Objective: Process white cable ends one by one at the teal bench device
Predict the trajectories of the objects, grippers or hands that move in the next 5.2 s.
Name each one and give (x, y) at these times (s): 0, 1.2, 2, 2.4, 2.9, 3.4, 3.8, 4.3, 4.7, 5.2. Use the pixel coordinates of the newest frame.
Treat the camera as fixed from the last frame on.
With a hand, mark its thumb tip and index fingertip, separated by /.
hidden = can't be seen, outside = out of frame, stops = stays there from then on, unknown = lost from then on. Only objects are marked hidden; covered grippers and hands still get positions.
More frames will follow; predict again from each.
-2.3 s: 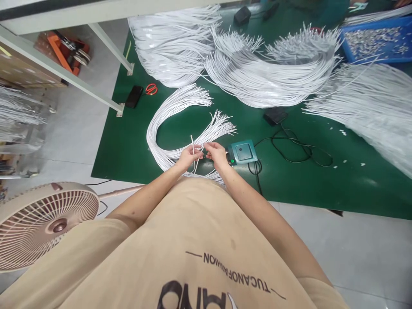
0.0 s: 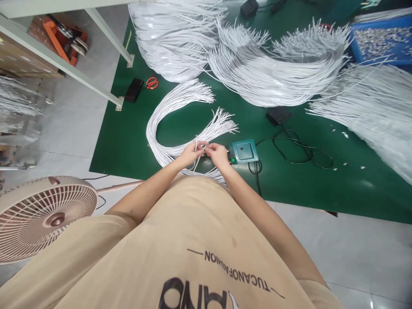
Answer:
single white cable: (196, 162) (203, 164) (202, 164) (202, 164) (201, 164) (201, 164) (200, 164) (204, 167) stops
left hand: (206, 152)/(208, 145) (210, 156)/(208, 148) (209, 155)/(206, 147) (210, 155)/(204, 151) (208, 155)/(205, 148) (208, 155)/(208, 149) (207, 156)/(207, 148) (210, 159)/(208, 153) stops
right hand: (205, 148)/(205, 150) (206, 148)/(208, 150) (212, 146)/(208, 148) (208, 145)/(208, 151) (211, 148)/(210, 150) (205, 147)/(208, 153) (209, 151)/(208, 153) (222, 152)/(219, 153) (222, 152)/(219, 152) (224, 151)/(223, 144)

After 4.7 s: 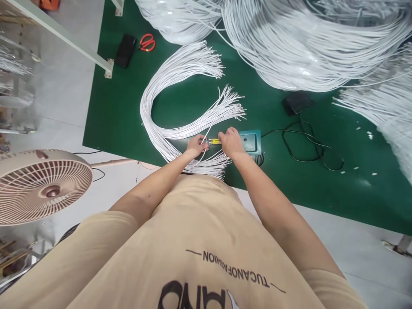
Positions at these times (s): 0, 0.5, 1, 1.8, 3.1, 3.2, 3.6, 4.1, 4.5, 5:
single white cable: hidden hidden hidden (200, 145) (179, 151) (180, 151) (190, 152) (199, 155) (202, 157) (203, 158)
left hand: (208, 145)/(206, 139) (210, 146)/(208, 141) (206, 145)/(204, 141) (203, 151)/(203, 151) (188, 143)/(187, 143) (189, 142)/(188, 142) (199, 143)/(198, 134) (205, 146)/(205, 140) (209, 145)/(208, 139) (209, 146)/(209, 141)
right hand: (223, 140)/(220, 139) (225, 140)/(225, 131) (206, 156)/(203, 155) (206, 131)/(208, 136) (188, 131)/(187, 136) (189, 133)/(188, 135) (198, 137)/(198, 140) (220, 140)/(217, 139) (224, 141)/(219, 142) (226, 136)/(227, 128)

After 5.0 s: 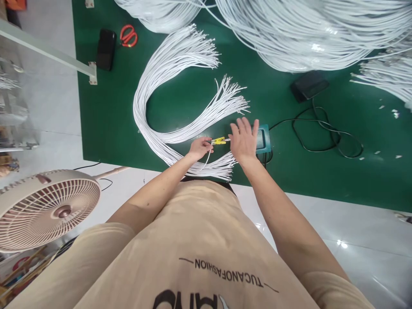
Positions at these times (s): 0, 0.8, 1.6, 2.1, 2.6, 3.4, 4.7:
curved bundle of white cables: (140, 112) (140, 112) (142, 103) (148, 111) (148, 105) (147, 109) (147, 100)
teal bench device: (259, 140) (259, 140) (259, 140) (259, 140) (250, 141) (279, 113) (276, 112)
yellow clip: (219, 141) (219, 141) (219, 141) (219, 141) (219, 141) (236, 114) hidden
single white cable: (207, 160) (217, 157) hidden hidden hidden hidden hidden
left hand: (212, 147)/(212, 140) (202, 143)/(203, 135) (193, 135)/(195, 127) (180, 132)/(185, 118) (193, 149)/(192, 138) (226, 121)/(221, 121) (236, 114)/(233, 111)
right hand: (230, 135)/(230, 126) (197, 171)/(196, 172) (207, 172)/(202, 164) (208, 175)/(205, 165) (250, 149)/(243, 130) (241, 117)/(240, 111) (235, 103)/(228, 112)

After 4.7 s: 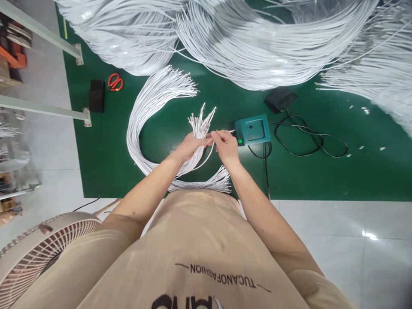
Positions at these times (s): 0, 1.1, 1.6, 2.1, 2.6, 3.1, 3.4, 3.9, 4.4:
left hand: (215, 140)/(213, 137) (214, 142)/(212, 140) (212, 141)/(211, 139) (209, 142)/(205, 140) (209, 142)/(210, 134) (213, 141)/(211, 132) (213, 142)/(212, 133) (213, 142)/(211, 137) (213, 142)/(212, 137)
right hand: (212, 131)/(209, 138) (216, 126)/(212, 135) (214, 125)/(211, 134) (210, 135)/(210, 141) (218, 132)/(216, 131) (225, 133)/(222, 132) (226, 132)/(222, 132) (225, 133)/(221, 133) (231, 129)/(234, 116)

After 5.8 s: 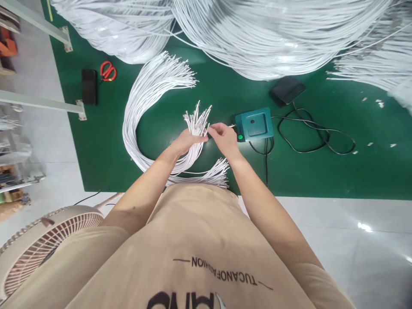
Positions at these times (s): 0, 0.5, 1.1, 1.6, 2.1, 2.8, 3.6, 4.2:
single white cable: (207, 130) (203, 134) (203, 135) (203, 133) (204, 135) (204, 143) stops
right hand: (209, 129)/(209, 132) (203, 125)/(205, 130) (204, 124)/(206, 128) (205, 133)/(208, 134) (206, 129)/(206, 134) (223, 129)/(220, 128) (221, 128)/(218, 133) (224, 126)/(221, 121)

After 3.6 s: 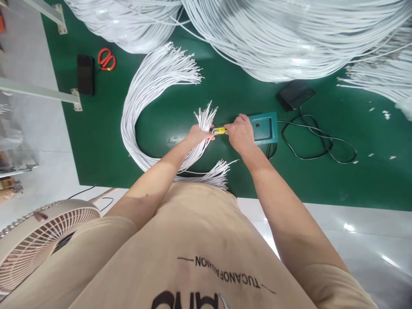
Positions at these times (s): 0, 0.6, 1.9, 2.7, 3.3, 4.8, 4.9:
single white cable: (207, 144) (207, 145) (206, 159) (203, 157) stops
single white cable: hidden hidden hidden (207, 143) (210, 138) (209, 135) (210, 134)
left hand: (215, 136)/(214, 127) (214, 139)/(213, 132) (209, 143)/(209, 133) (209, 144)/(207, 139) (209, 144)/(206, 138) (208, 141)/(204, 136) (208, 141)/(204, 135)
right hand: (225, 129)/(221, 134) (228, 127)/(225, 121) (225, 151)/(222, 153) (209, 136)/(211, 138) (216, 128)/(216, 132) (211, 137)/(212, 139) (215, 129)/(213, 133)

